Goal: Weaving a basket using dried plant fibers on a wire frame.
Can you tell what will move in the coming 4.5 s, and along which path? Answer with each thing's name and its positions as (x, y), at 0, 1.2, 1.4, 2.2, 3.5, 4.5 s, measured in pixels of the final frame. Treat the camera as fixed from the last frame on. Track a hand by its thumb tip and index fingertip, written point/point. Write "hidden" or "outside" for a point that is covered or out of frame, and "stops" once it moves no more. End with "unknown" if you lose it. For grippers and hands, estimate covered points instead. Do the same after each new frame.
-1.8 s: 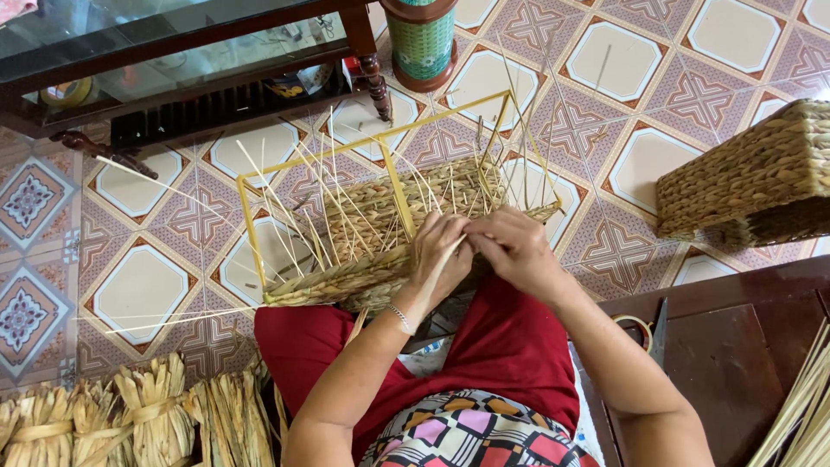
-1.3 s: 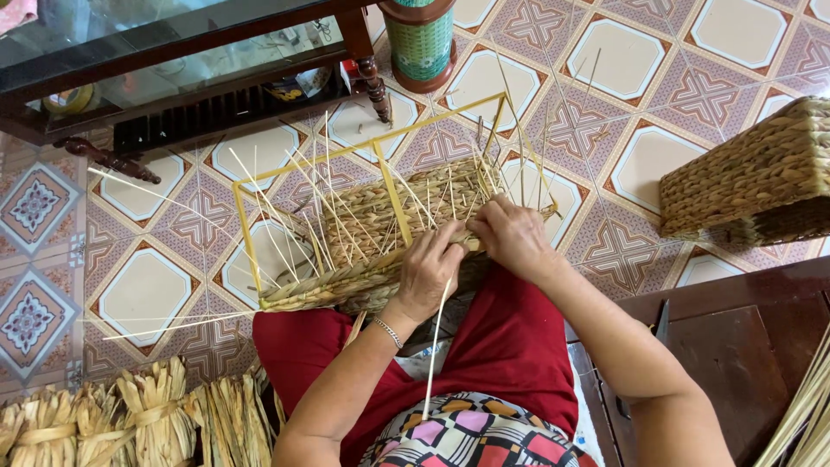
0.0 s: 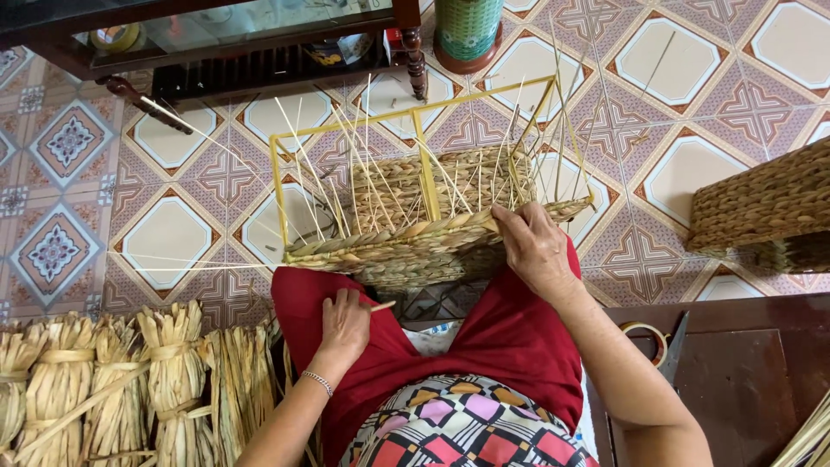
flat dried fiber strand: (370, 310) (295, 318) (407, 291) (538, 234) (523, 230) (566, 235)
left hand: (362, 316)/(378, 300) (302, 345)/(303, 338) (398, 316)/(397, 307) (453, 246)/(451, 228) (499, 203)/(493, 167) (522, 219)/(520, 211)
right hand: (499, 226)/(496, 208) (501, 218)/(499, 206) (491, 245)/(488, 238) (755, 173)/(748, 170) (518, 245)/(534, 221) (555, 200)/(559, 208)

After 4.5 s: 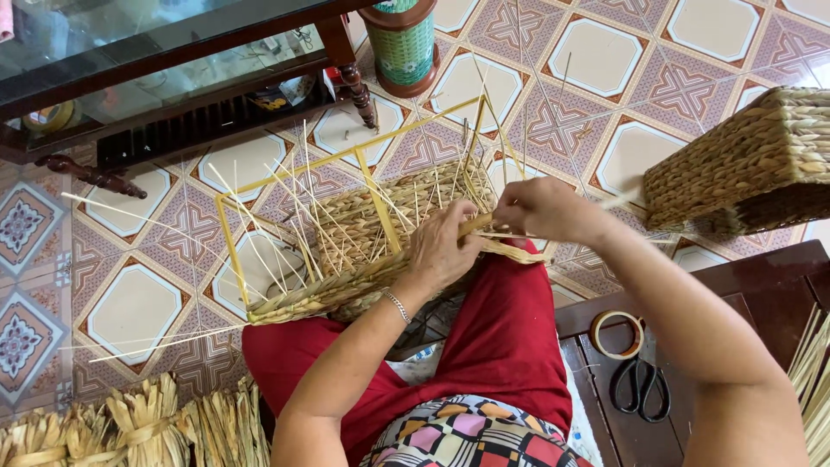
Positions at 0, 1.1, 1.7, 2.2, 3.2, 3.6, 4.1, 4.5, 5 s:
flat dried fiber strand: (508, 250) (489, 237) (597, 214) (517, 229) (517, 231) (597, 208) (531, 216) (524, 227) (517, 229)
left hand: (475, 234)/(471, 227) (472, 212)/(457, 196) (471, 244)/(490, 214) (487, 225)/(484, 215) (485, 212)/(475, 178) (484, 229)/(503, 207) (497, 223)/(494, 216) (499, 232)/(485, 235) (498, 211)/(489, 194)
right hand: (499, 213)/(505, 219) (502, 239)/(521, 228) (518, 222)/(523, 216) (519, 211)/(525, 208) (528, 237)/(534, 231) (537, 216)/(539, 210) (536, 206)/(545, 209) (503, 216)/(533, 213) (527, 223)/(544, 219)

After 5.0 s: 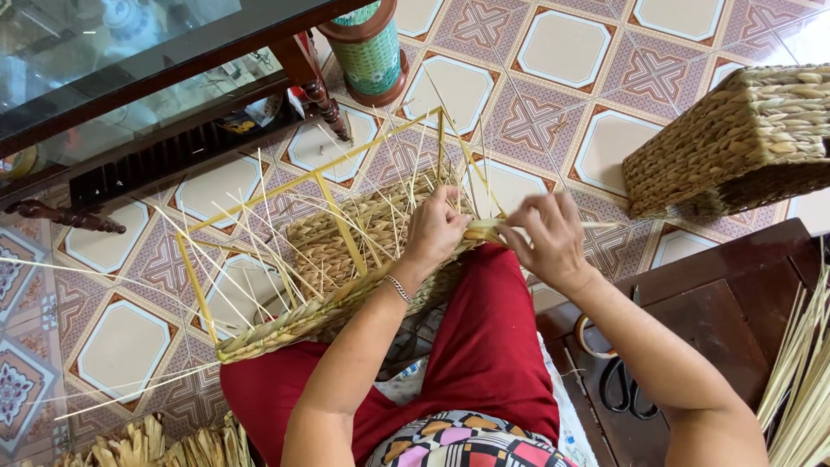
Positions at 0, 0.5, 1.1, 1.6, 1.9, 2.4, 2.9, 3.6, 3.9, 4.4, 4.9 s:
half-woven basket on yellow wire frame: (348, 249) (348, 251) (346, 251) (349, 248) (346, 250) (348, 252) (347, 251) (345, 249) (347, 248) (343, 249) (332, 241)
flat dried fiber strand: (490, 232) (511, 230) (517, 198) (542, 202) (520, 253) (509, 209) (523, 232) (513, 230) (512, 228) (511, 237) (458, 227)
left hand: (471, 215)/(461, 198) (470, 226)/(477, 216) (486, 216)/(476, 217) (476, 220)/(475, 222) (470, 204)/(461, 196) (483, 213)/(486, 201) (474, 200)/(467, 197) (479, 230)/(484, 211) (485, 229)/(479, 205) (489, 204)/(477, 224) (397, 181)/(393, 204)
right hand: (498, 226)/(515, 220) (530, 234)/(533, 226) (519, 196)/(525, 198) (481, 217)/(503, 211) (494, 246)/(495, 212) (503, 200)/(501, 204) (495, 201)/(482, 196) (502, 194)/(490, 205) (504, 199)/(498, 202) (526, 222)/(524, 206) (495, 206)/(491, 215)

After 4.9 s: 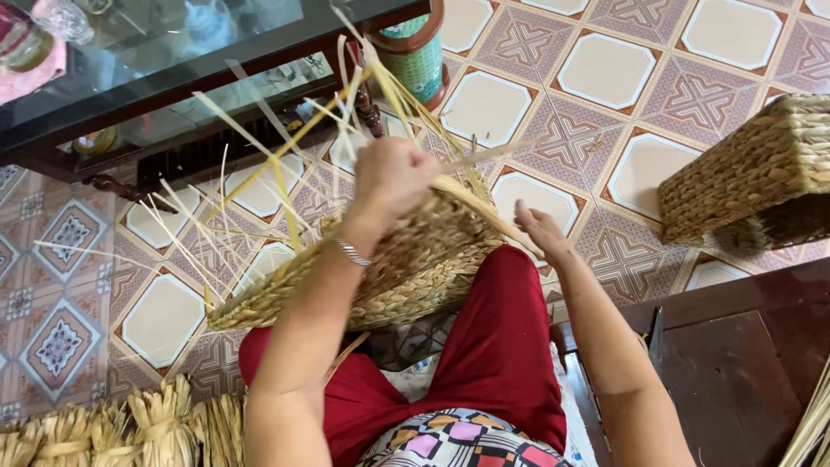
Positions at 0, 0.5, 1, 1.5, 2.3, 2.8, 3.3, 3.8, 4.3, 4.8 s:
half-woven basket on yellow wire frame: (363, 214) (410, 193) (406, 252) (428, 266) (404, 281) (405, 287) (405, 289) (387, 310) (387, 310) (386, 299)
flat dried fiber strand: (482, 211) (384, 316) (403, 385) (418, 386) (371, 396) (385, 418) (385, 418) (391, 417) (397, 417) (402, 416)
long dried fiber strand: (345, 354) (345, 354) (345, 354) (345, 354) (345, 354) (339, 389) (261, 381) outside (368, 412) (456, 373)
left hand: (428, 165)/(422, 186) (256, 235)/(263, 257) (314, 325)/(323, 327) (336, 322)/(343, 329) (312, 349)/(311, 327) (328, 401)/(321, 392) (241, 433)/(242, 417) outside/(270, 460) (359, 425)/(359, 415) (331, 376)/(334, 363)
right hand: (520, 203)/(515, 213) (559, 186)/(560, 157) (529, 271)/(547, 236) (598, 409)/(613, 388) (383, 370)/(374, 365) (381, 378)/(376, 367) (381, 377)/(378, 366) (310, 466)/(287, 452) (358, 413)/(353, 414) (423, 407)/(418, 404)

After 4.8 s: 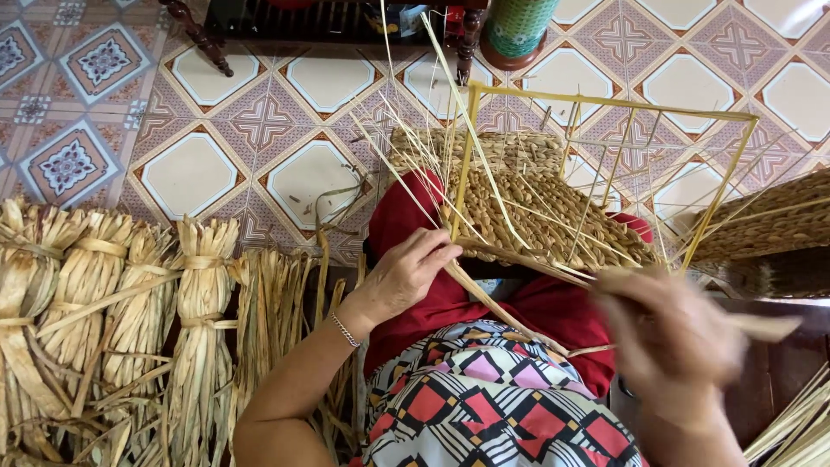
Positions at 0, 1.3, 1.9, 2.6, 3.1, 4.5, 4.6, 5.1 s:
half-woven basket on yellow wire frame: (571, 192) (575, 193) (577, 197) (578, 190) (584, 196) (570, 213) (569, 208) (575, 208)
long dried fiber strand: (597, 282) (633, 300) (695, 275) (648, 306) (550, 304) (550, 305) (549, 300) (554, 293)
left hand: (440, 260)/(456, 247) (464, 257)/(480, 225) (504, 283)/(494, 227) (489, 267)/(484, 258) (492, 269)/(486, 257) (494, 246)/(486, 237) (493, 246)/(485, 227) (500, 263)/(503, 252)
right hand: (592, 289)/(606, 278) (516, 273)/(523, 262) (508, 256)/(516, 249) (519, 271)/(540, 265) (536, 301)/(525, 302) (507, 259)/(512, 248) (514, 254)/(517, 244) (522, 253)/(527, 250)

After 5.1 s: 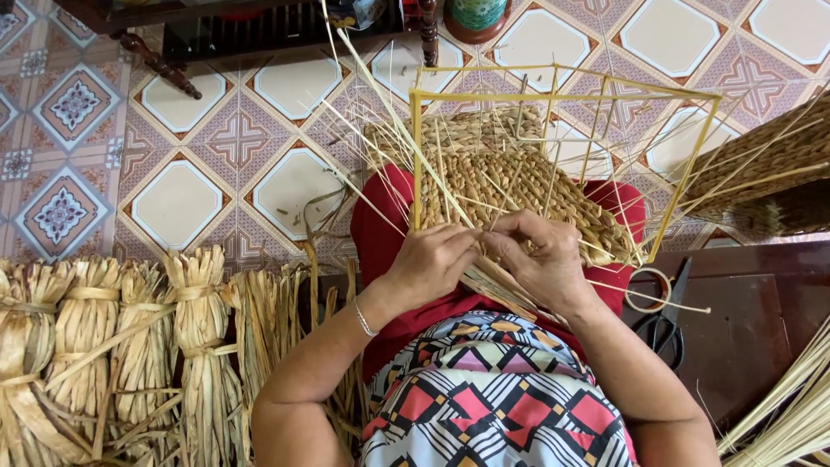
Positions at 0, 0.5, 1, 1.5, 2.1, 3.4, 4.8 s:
long dried fiber strand: (499, 285) (512, 285) (516, 256) (523, 266) (527, 270) (500, 304) (541, 295)
left hand: (473, 248)/(474, 236) (477, 239)/(478, 241) (449, 264)/(481, 243) (477, 268)/(471, 260) (468, 274)/(458, 266) (479, 244)/(465, 203) (484, 262)/(490, 252)
right hand: (488, 236)/(493, 232) (472, 295)/(483, 268) (512, 279)/(499, 248) (519, 254)/(524, 250) (512, 264)/(512, 244) (490, 258)/(492, 250) (517, 255)/(532, 251)

